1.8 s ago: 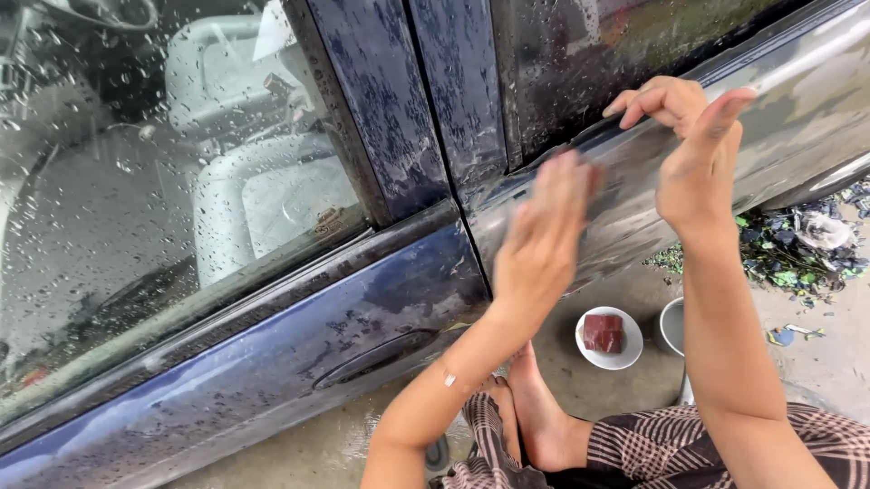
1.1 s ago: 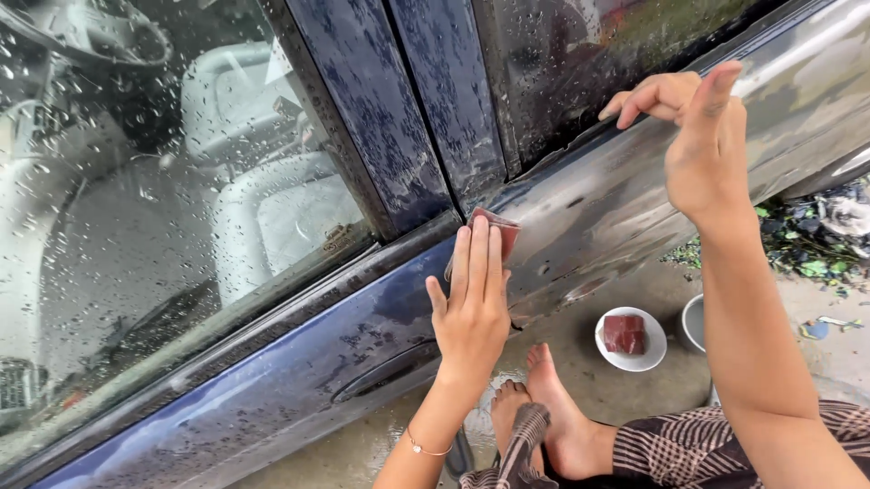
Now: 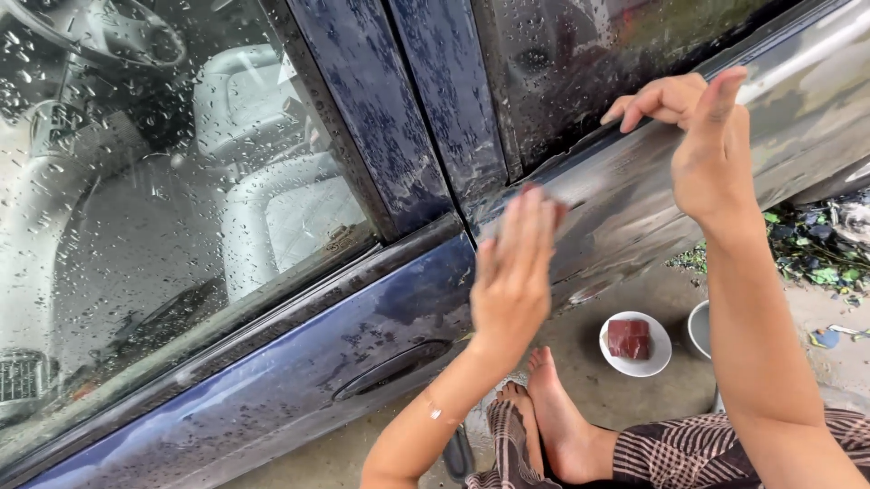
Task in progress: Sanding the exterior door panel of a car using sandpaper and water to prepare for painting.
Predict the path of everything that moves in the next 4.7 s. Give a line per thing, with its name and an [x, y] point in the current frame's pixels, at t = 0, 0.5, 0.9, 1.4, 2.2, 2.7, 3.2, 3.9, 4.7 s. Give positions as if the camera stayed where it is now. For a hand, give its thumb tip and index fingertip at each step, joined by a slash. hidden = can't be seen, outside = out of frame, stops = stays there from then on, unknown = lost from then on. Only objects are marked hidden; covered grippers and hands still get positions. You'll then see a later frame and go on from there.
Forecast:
folded reddish-brown sandpaper: [534, 215] [591, 181] [523, 225] [586, 190] [639, 154] [496, 234] [620, 154] [561, 178] [561, 178]
left hand: [543, 243]/[545, 198] [583, 224]/[600, 167] [523, 260]/[531, 208] [580, 227]/[590, 171] [627, 202]/[648, 148] [503, 259]/[510, 212] [609, 196]/[630, 137] [616, 261]/[624, 244] [573, 247]/[672, 300]
right hand: [748, 84]/[631, 132] [738, 83]/[629, 134] [733, 95]/[629, 128] [730, 97]/[627, 139] [731, 101]/[623, 143] [733, 110]/[622, 143] [712, 96]/[621, 144] [623, 124]/[651, 119] [733, 100]/[753, 87]

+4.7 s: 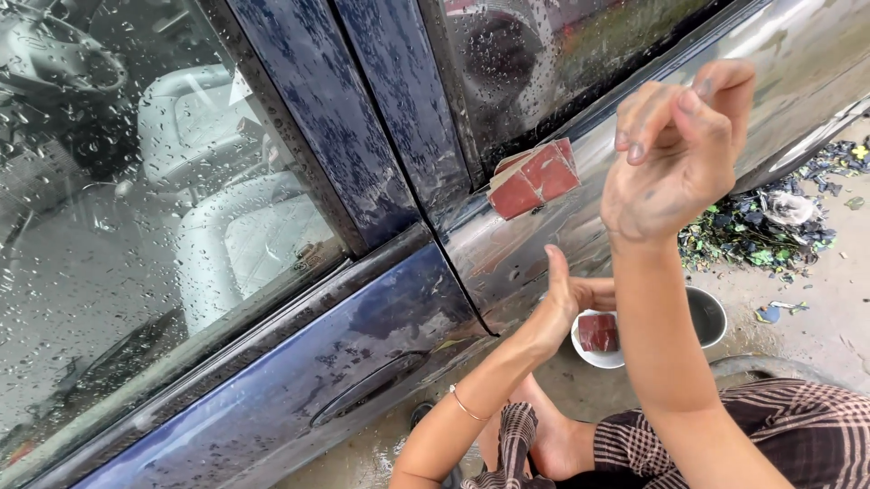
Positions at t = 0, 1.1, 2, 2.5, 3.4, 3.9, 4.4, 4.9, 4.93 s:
folded reddish-brown sandpaper: [533, 179] [562, 185] [467, 263] [567, 189] [482, 237] [476, 290] [480, 269] [500, 256] [501, 258]
left hand: [547, 247]/[645, 291] [551, 213]/[563, 161] [472, 279]/[476, 239] [563, 218]/[579, 171] [498, 246]/[487, 216] [546, 311]/[495, 272] [551, 285]/[501, 242] [564, 272]/[522, 228] [562, 273]/[524, 231]
right hand: [685, 98]/[703, 86] [658, 110]/[587, 108] [670, 115]/[589, 108] [660, 95]/[604, 88] [644, 89]/[598, 98] [642, 95]/[595, 105] [632, 99]/[591, 108] stops

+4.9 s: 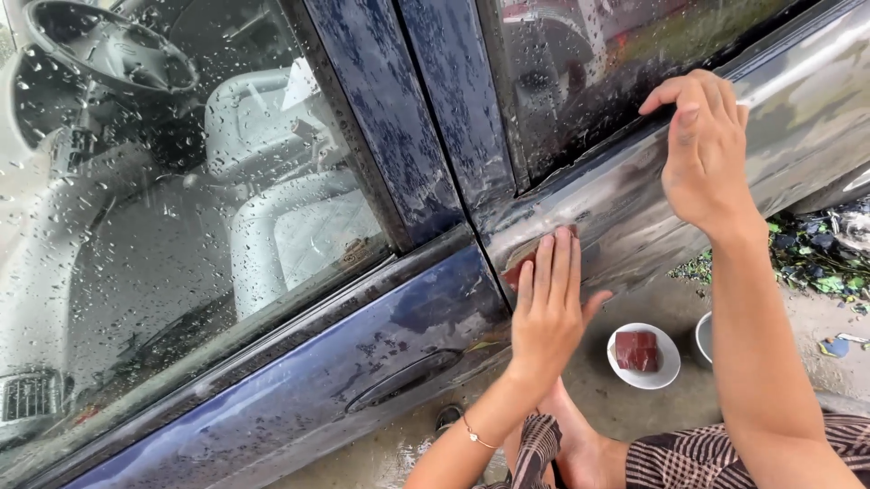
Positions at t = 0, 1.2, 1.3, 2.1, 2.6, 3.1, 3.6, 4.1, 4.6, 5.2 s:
folded reddish-brown sandpaper: [540, 258] [548, 230] [550, 226] [639, 163] [617, 187] [557, 252] [576, 215] [597, 172] [609, 175] [573, 195]
left hand: [601, 279]/[565, 233] [561, 263]/[576, 219] [562, 260]/[564, 220] [479, 227]/[471, 203] [488, 218]/[482, 214] [499, 218]/[480, 211] [533, 252]/[467, 205] [527, 262]/[469, 243] [508, 262]/[465, 250] [498, 245]/[460, 252]
right hand: [692, 107]/[647, 113] [732, 102]/[673, 104] [788, 105]/[711, 95] [579, 222]/[623, 141] [548, 240]/[611, 164] [516, 315]/[550, 224] [533, 292]/[559, 201] [537, 247]/[557, 167] [536, 250]/[557, 176] [525, 257]/[543, 191]

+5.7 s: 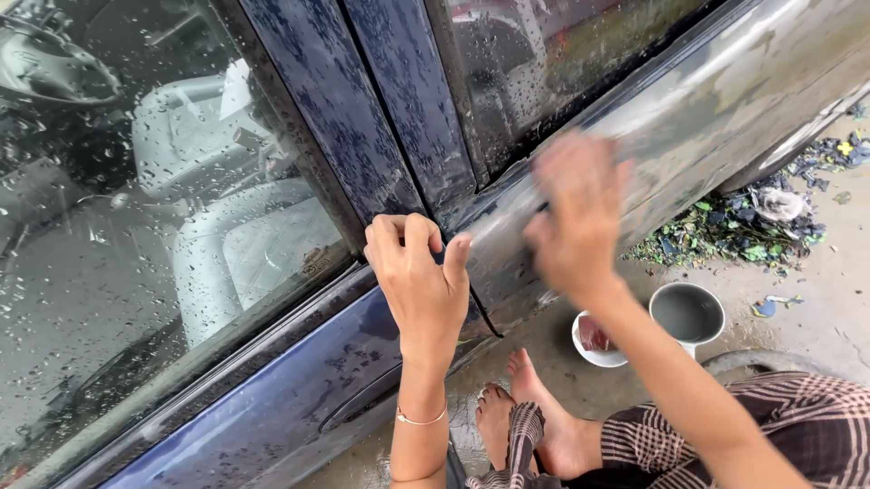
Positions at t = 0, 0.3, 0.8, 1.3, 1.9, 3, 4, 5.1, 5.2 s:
folded reddish-brown sandpaper: [574, 160] [664, 106] [606, 151] [509, 214] [604, 162] [616, 159] [528, 230] [498, 234] [529, 217]
left hand: [471, 234]/[439, 253] [475, 235]/[440, 257] [466, 234]/[437, 256] [470, 234]/[443, 255] [480, 220]/[452, 260] [513, 221]/[458, 250] [515, 228]/[456, 247] stops
right hand: [543, 218]/[551, 159] [606, 163]/[627, 100] [544, 206]/[572, 148] [471, 285]/[490, 208] [526, 241]/[571, 162] [543, 230]/[578, 159] [492, 297]/[508, 228] [473, 305]/[486, 233] [497, 279]/[515, 213]

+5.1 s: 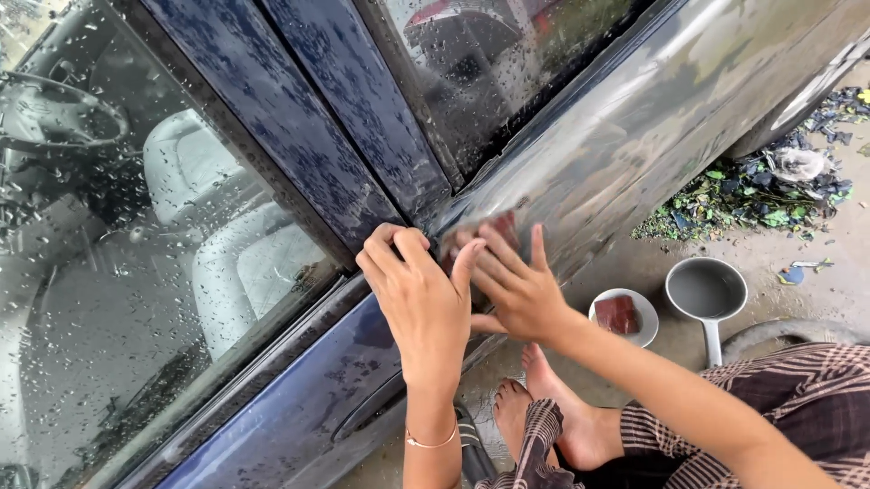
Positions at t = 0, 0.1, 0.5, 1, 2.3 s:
folded reddish-brown sandpaper: [484, 238] [514, 218] [537, 197] [590, 149] [469, 230]
right hand: [465, 310]/[473, 237] [487, 282]/[500, 215] [499, 262]/[513, 196] [524, 222]/[556, 149] [457, 275]/[460, 242]

